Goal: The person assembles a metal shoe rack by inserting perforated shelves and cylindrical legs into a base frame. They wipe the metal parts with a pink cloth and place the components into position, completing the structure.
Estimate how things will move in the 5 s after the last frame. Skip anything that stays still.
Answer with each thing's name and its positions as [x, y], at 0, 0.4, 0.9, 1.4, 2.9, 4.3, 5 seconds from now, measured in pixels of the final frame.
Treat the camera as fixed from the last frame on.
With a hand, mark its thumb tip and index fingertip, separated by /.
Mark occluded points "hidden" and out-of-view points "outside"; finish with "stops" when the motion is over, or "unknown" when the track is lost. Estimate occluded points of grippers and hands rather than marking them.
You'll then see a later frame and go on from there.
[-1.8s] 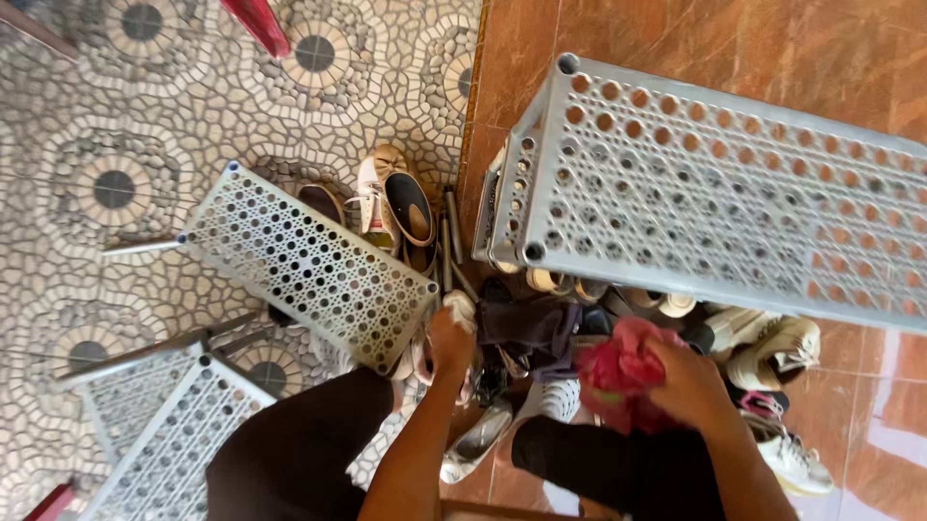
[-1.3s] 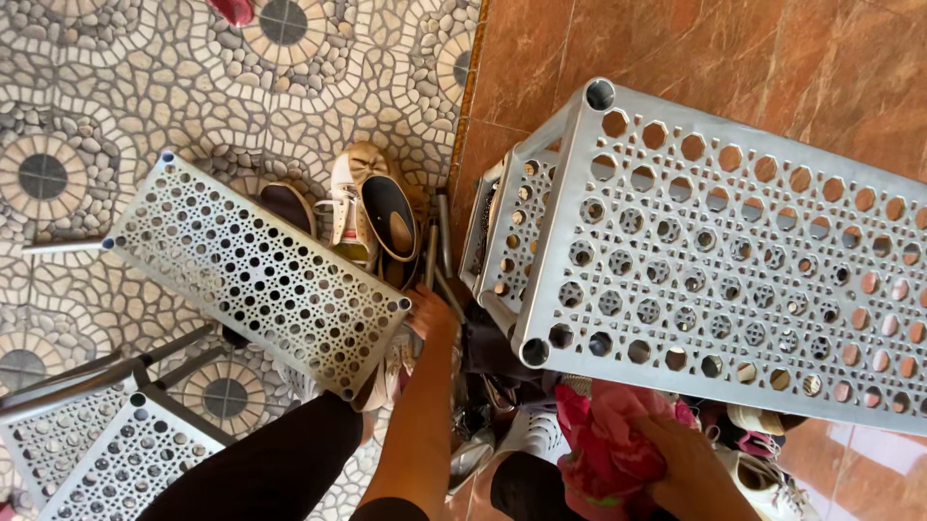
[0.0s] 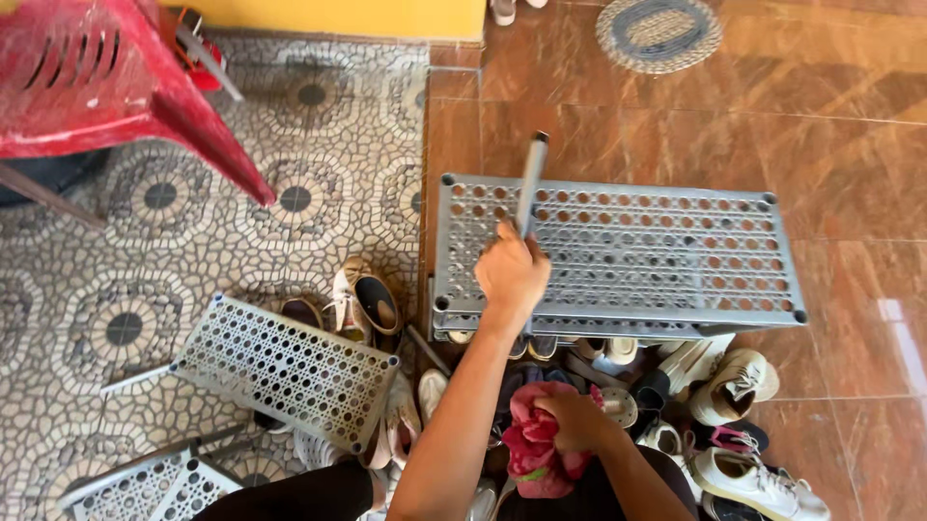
pink cloth: [539, 439] [547, 441] [541, 428] [528, 437] [548, 443] [552, 456] outside
gray metal tube with black tip: [530, 188] [501, 222] [517, 230] stops
gray metal tube with black tip: hidden hidden hidden [422, 302] [361, 267] [585, 265] [585, 265]
gray metal tube with black tip: [427, 350] [427, 350] [419, 344] [413, 339] [384, 294] [483, 454] [352, 470]
left hand: [532, 231]/[512, 229] [506, 262]/[483, 256] [466, 306]/[445, 286] [427, 340]/[412, 342] [390, 281]/[384, 284] [467, 385]/[469, 395] [360, 460]/[370, 436]
right hand: [542, 436]/[530, 413] [564, 447]/[543, 420] [560, 434]/[540, 411] [555, 448]/[533, 415] [578, 461]/[556, 434] [577, 459]/[553, 394] outside/[416, 483]

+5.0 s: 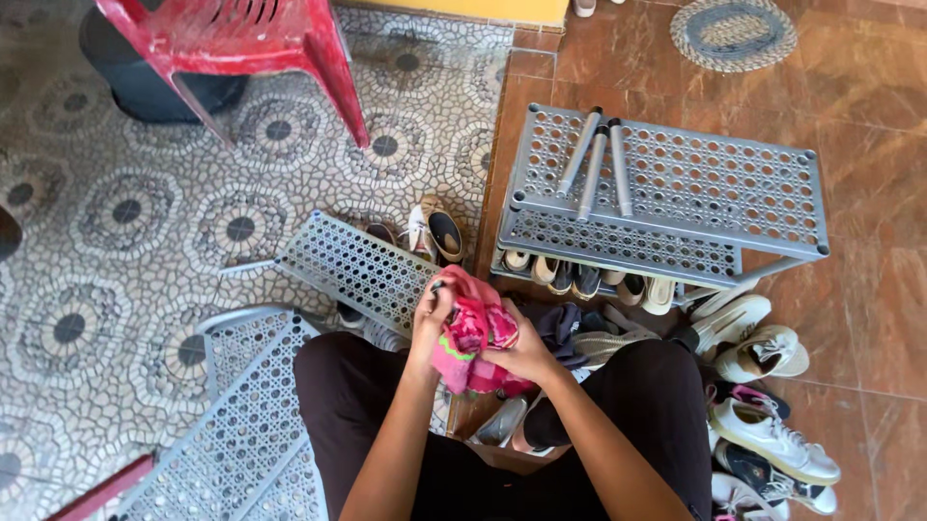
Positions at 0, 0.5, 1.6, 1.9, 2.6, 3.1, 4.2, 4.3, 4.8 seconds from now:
pink cloth: [472, 333] [470, 357] [494, 367] [486, 386] [515, 350] [552, 303] [546, 307] [523, 327] [530, 327]
gray metal tube with black tip: [440, 294] [444, 305] [473, 309] [498, 328] [475, 274] [558, 298] [536, 289] [532, 291] [501, 317]
left hand: [447, 286]/[454, 277] [444, 288]/[445, 290] [474, 318]/[475, 316] [497, 338]/[499, 332] [493, 294]/[498, 282] [537, 329]/[541, 296] [506, 333]/[509, 326] [501, 339]/[504, 321] [502, 331]/[499, 305]
right hand: [478, 353]/[484, 307] [473, 368]/[482, 317] [488, 375]/[508, 339] [487, 384]/[503, 340] [515, 350]/[530, 306] [552, 311]/[565, 290] [534, 322]/[539, 307] [517, 331]/[522, 313] [533, 324]/[533, 306]

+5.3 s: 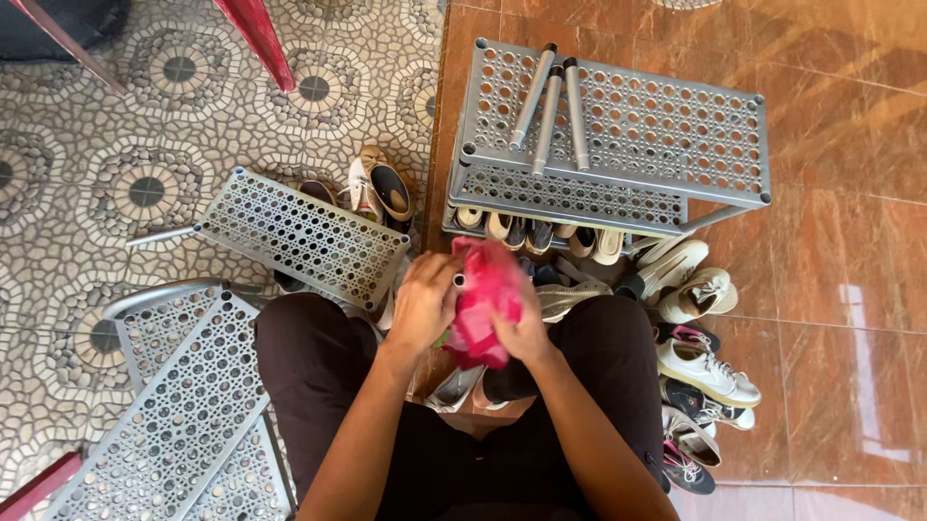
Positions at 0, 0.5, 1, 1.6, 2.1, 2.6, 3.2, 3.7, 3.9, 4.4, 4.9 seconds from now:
pink cloth: [484, 301] [505, 279] [463, 304] [460, 318] [467, 325] [457, 345] [470, 346] [482, 347] [475, 358] [476, 356] [490, 344]
gray metal tube with black tip: [459, 281] [412, 276] [439, 279] [433, 281] [437, 272] [430, 271] [441, 281] [449, 286] [444, 289] [441, 292] [452, 289]
left hand: [453, 283]/[462, 260] [408, 253]/[420, 241] [425, 257]/[443, 254] [428, 255]/[451, 265] [437, 256]/[450, 278] [435, 263]/[443, 259] [429, 256]/[442, 250] [436, 259]/[450, 257] [439, 259]/[442, 261] [417, 259]/[432, 253] [435, 255]/[437, 253]
right hand: [490, 293]/[495, 269] [521, 269]/[527, 252] [456, 315]/[466, 278] [449, 329]/[455, 283] [452, 332]/[470, 293] [437, 340]/[462, 295] [455, 347]/[463, 292] [461, 343]/[466, 303] [452, 351]/[463, 302] [465, 348]/[467, 301] [475, 333]/[481, 291]

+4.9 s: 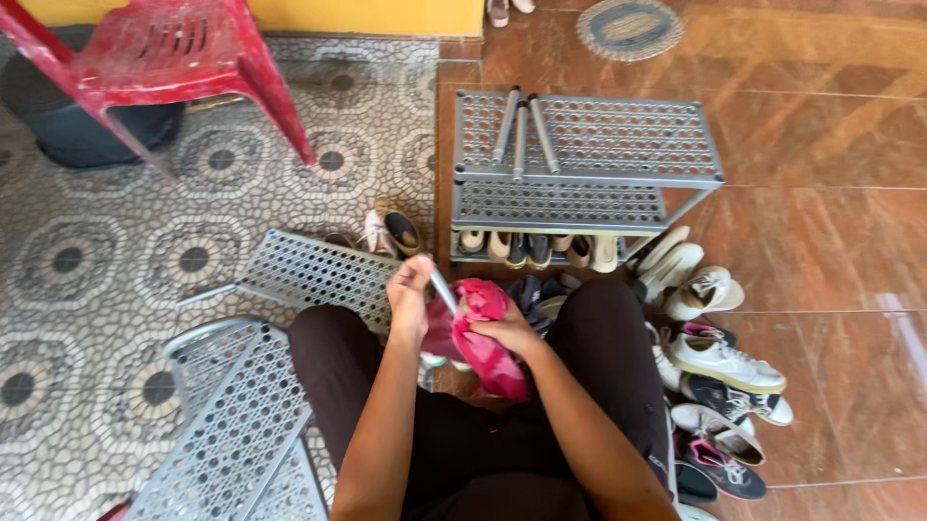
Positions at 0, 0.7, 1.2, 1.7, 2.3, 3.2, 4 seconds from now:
pink cloth: [482, 337] [472, 349] [473, 351] [475, 345] [477, 344] [462, 335] [454, 339]
gray metal tube with black tip: [443, 291] [433, 310] [431, 314] [430, 284] [444, 292] [442, 284] [418, 282]
left hand: [425, 262]/[427, 262] [408, 258]/[417, 288] [398, 259]/[408, 287] [416, 263]/[427, 258] [444, 266]/[447, 268] [444, 272]/[451, 269] [400, 257]/[406, 255]
right hand: [468, 328]/[470, 293] [456, 344]/[456, 305] [455, 350]/[451, 307] [456, 339]/[457, 298] [457, 339]/[458, 309] [442, 322]/[455, 289] [437, 338]/[445, 310]

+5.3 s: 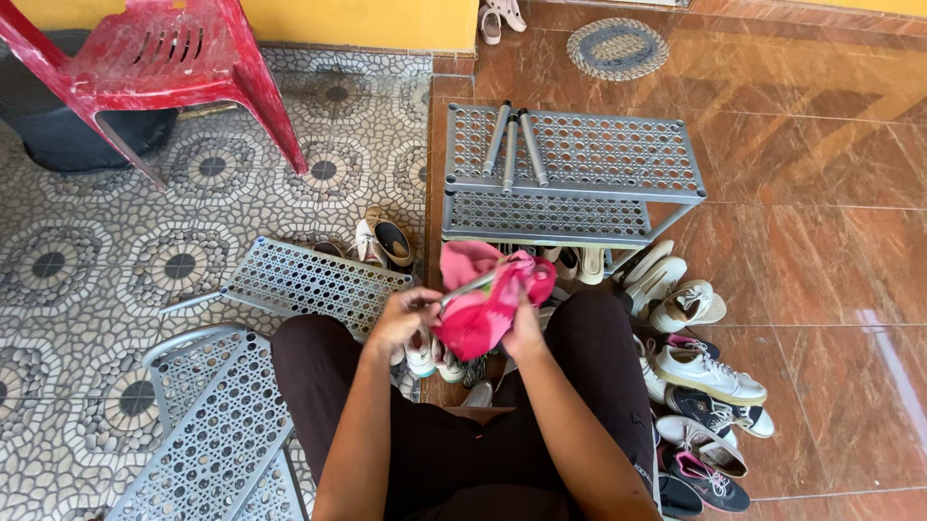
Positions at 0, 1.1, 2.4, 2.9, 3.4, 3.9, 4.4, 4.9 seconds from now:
pink cloth: [488, 297] [470, 324] [446, 346] stops
gray metal tube with black tip: [463, 289] [444, 286] [450, 156] [459, 152] [449, 155] [465, 139] stops
left hand: [438, 309]/[443, 299] [454, 294]/[451, 290] [430, 129]/[439, 145] [442, 118]/[451, 141] [430, 119]/[439, 152] [505, 18]/outside [507, 35]/outside [485, 63]/[444, 33]
right hand: [512, 281]/[498, 273] [452, 320]/[461, 300] [435, 339]/[443, 314] [436, 332]/[444, 315] [440, 332]/[446, 313] [438, 333]/[443, 315] [436, 330]/[441, 313] [435, 341]/[442, 317]

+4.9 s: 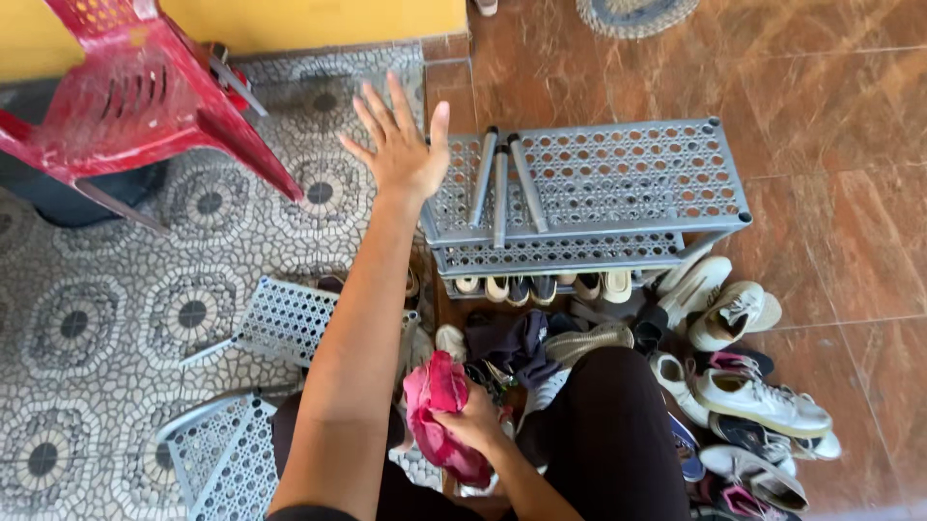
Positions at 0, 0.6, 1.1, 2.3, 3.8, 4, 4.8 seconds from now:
pink cloth: [442, 417] [439, 420] [444, 418] [483, 369] [434, 404] [421, 392] [418, 398]
gray metal tube with black tip: [482, 177] [482, 177] [482, 177] [470, 276] [375, 378] [367, 365] [366, 383]
left hand: [444, 108]/[391, 73] [408, 221]/[423, 218] [428, 257]/[432, 256] [461, 325]/[455, 298] [301, 339]/[331, 346] [313, 332]/[344, 346] [287, 361]/[317, 356]
right hand: [431, 416]/[437, 386] [428, 417]/[437, 386] [426, 409]/[433, 387] [503, 351]/[501, 342] [416, 412]/[423, 392] [394, 401]/[406, 378] [393, 410]/[391, 367]

